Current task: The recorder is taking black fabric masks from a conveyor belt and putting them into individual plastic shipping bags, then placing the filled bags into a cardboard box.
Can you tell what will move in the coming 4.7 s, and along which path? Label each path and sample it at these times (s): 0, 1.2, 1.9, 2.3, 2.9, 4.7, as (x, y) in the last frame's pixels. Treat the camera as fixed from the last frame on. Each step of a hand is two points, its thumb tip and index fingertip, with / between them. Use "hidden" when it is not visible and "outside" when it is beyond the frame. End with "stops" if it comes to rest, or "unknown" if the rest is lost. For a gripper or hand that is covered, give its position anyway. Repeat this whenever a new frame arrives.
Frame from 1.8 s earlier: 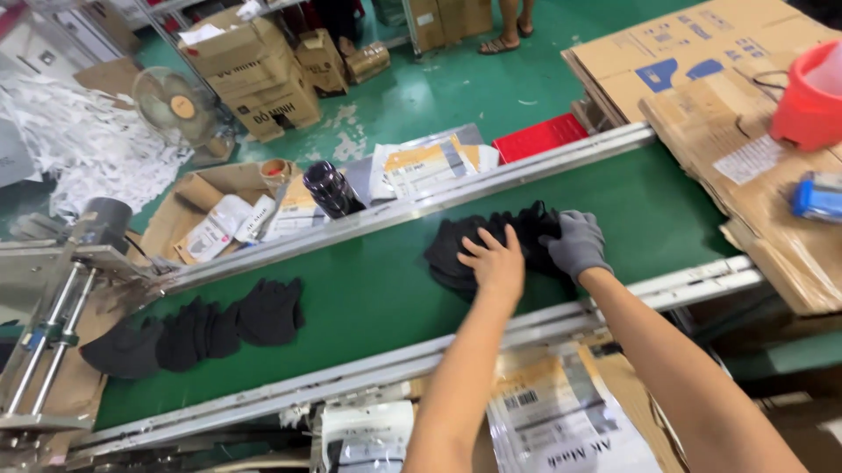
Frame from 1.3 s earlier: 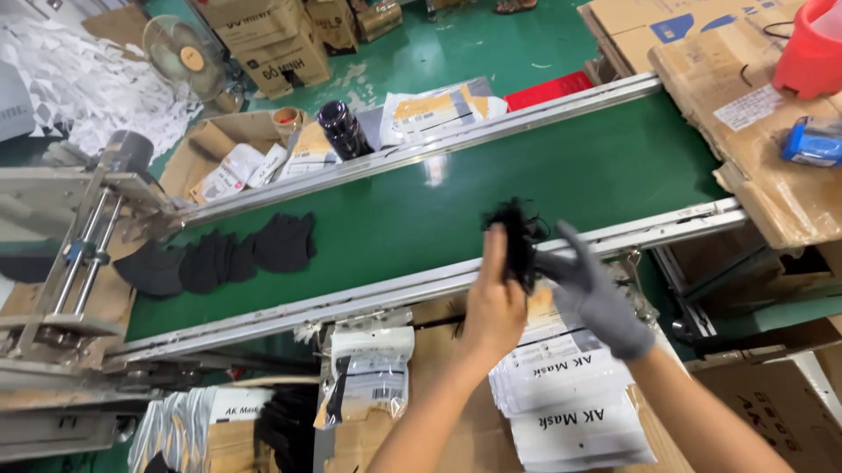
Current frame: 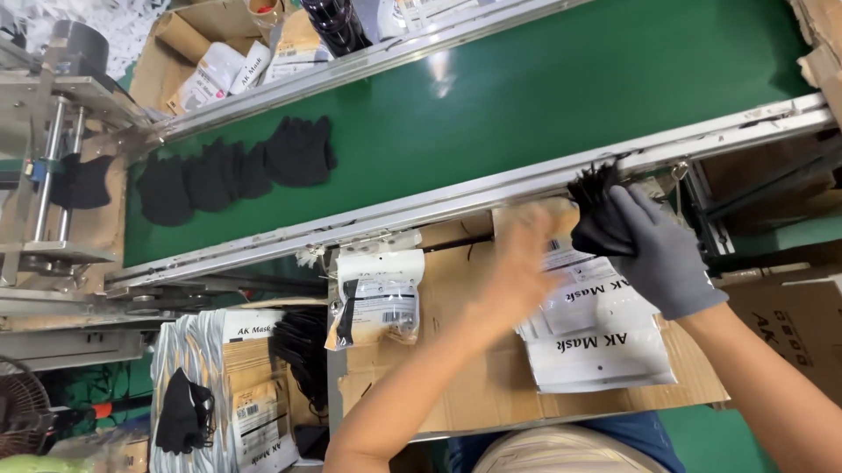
stack of black masks: (601, 217) (560, 291) (590, 288) (565, 398) hidden hidden
AK Mask plastic bag: (576, 273) (530, 233) (529, 306) (504, 414) (571, 411) (436, 279)
stack of black masks: (237, 169) (237, 169) (237, 169) (237, 169) (237, 169) (379, 132)
left hand: (556, 287)/(543, 230) (529, 319)/(527, 308) (577, 338)/(574, 301) (579, 381)/(575, 380) (585, 346)/(582, 332) (348, 159)/(335, 128)
right hand: (591, 254)/(587, 210) (580, 312)/(576, 265) (563, 322)/(559, 308) (541, 418)/(531, 396) (583, 366)/(577, 344) (551, 100)/(593, 113)

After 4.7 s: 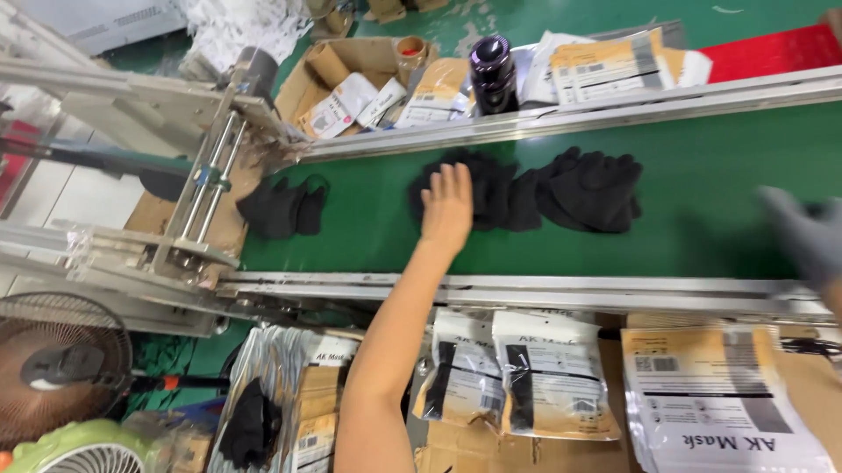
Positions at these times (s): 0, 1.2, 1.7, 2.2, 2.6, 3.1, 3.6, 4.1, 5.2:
stack of black masks: (526, 193) (683, 369) (686, 350) (717, 371) (804, 344) outside outside outside (784, 456)
AK Mask plastic bag: (710, 394) (710, 394) (710, 394) (674, 361) (703, 375) (721, 383) (730, 385) (722, 385) (730, 415)
left hand: (467, 201)/(463, 169) (671, 405)/(613, 274) (645, 376)/(661, 285) (644, 417)/(653, 404) (656, 411)/(658, 404) (667, 434)/(670, 423) (663, 432)/(667, 421) (657, 426)/(658, 424) (703, 441)/(721, 413)
right hand: (717, 194)/(763, 217) (712, 393)/(730, 329) (669, 388)/(678, 324) (714, 398)/(718, 348) (828, 405)/(820, 331) outside outside outside/(674, 471) (744, 454)/(721, 436)

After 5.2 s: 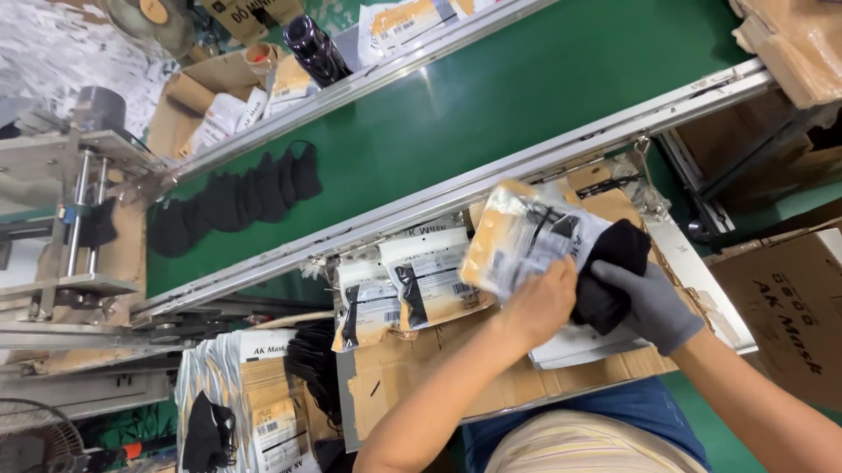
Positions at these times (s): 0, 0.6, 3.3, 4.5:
stack of black masks: (610, 273) (638, 283) hidden hidden
AK Mask plastic bag: (533, 247) (568, 291) hidden hidden
blue stamp: hidden hidden (750, 30) (815, 349)
left hand: (558, 287)/(564, 262) (631, 332)/(612, 289) unknown
right hand: (585, 284)/(576, 281) (602, 301)/(592, 293) (738, 36)/(764, 39) (825, 367)/(814, 357)

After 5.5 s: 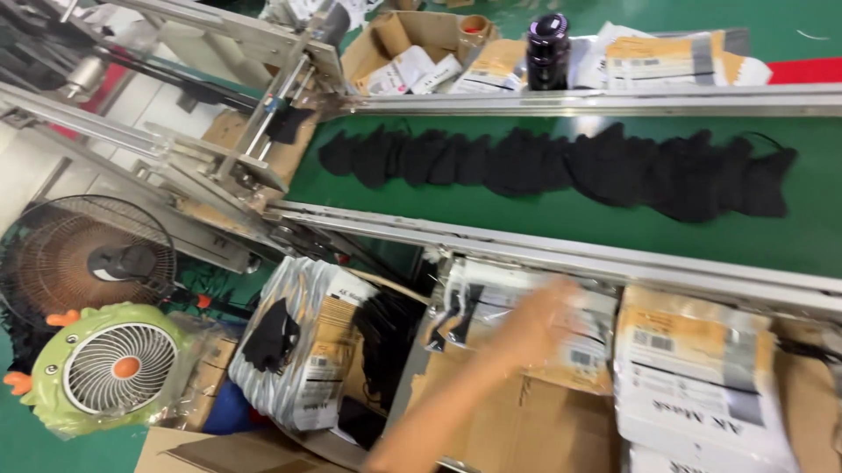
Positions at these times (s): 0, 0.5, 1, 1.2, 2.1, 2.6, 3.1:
stack of black masks: (612, 168) (604, 195) (604, 189) (617, 189) (702, 308) (702, 361) (689, 342)
left hand: (575, 325)/(577, 291) (442, 186)/(448, 169) (527, 199)/(529, 173) (543, 178)/(543, 156) (702, 330)/(680, 270) (696, 396)/(697, 299) (680, 362)/(681, 280)

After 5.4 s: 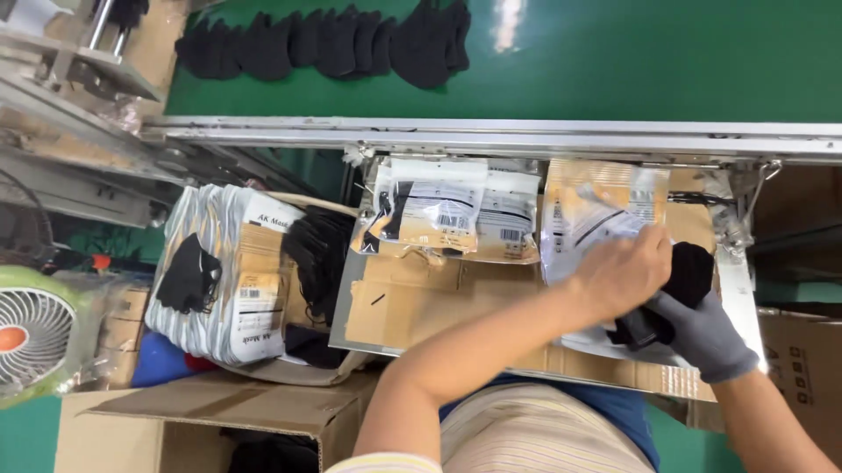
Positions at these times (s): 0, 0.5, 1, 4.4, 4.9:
stack of black masks: (678, 282) (610, 254) hidden hidden hidden
AK Mask plastic bag: (603, 236) (558, 276) (562, 320) (493, 218) (493, 218)
stack of black masks: (329, 46) (329, 46) (329, 46) (329, 46) (529, 40)
left hand: (656, 267)/(652, 258) (665, 338)/(665, 331) (631, 296)/(629, 287) (328, 64)/(325, 26) (436, 88)/(435, 63)

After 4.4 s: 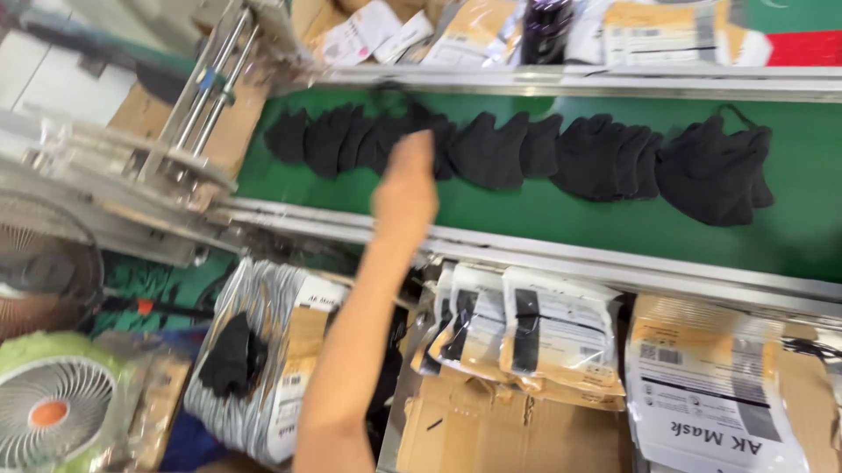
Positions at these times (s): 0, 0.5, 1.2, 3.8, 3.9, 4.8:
stack of black masks: (592, 155) (617, 173) (585, 163) hidden hidden outside
AK Mask plastic bag: (704, 381) (704, 381) (704, 381) (702, 395) (698, 384) outside
left hand: (418, 168)/(422, 135) (514, 188)/(515, 164) (543, 186)/(547, 155) (756, 468)/(766, 446) (735, 440)/(742, 417) outside
right hand: (735, 180)/(792, 179) (709, 186)/(753, 178) (637, 161)/(676, 146) unknown

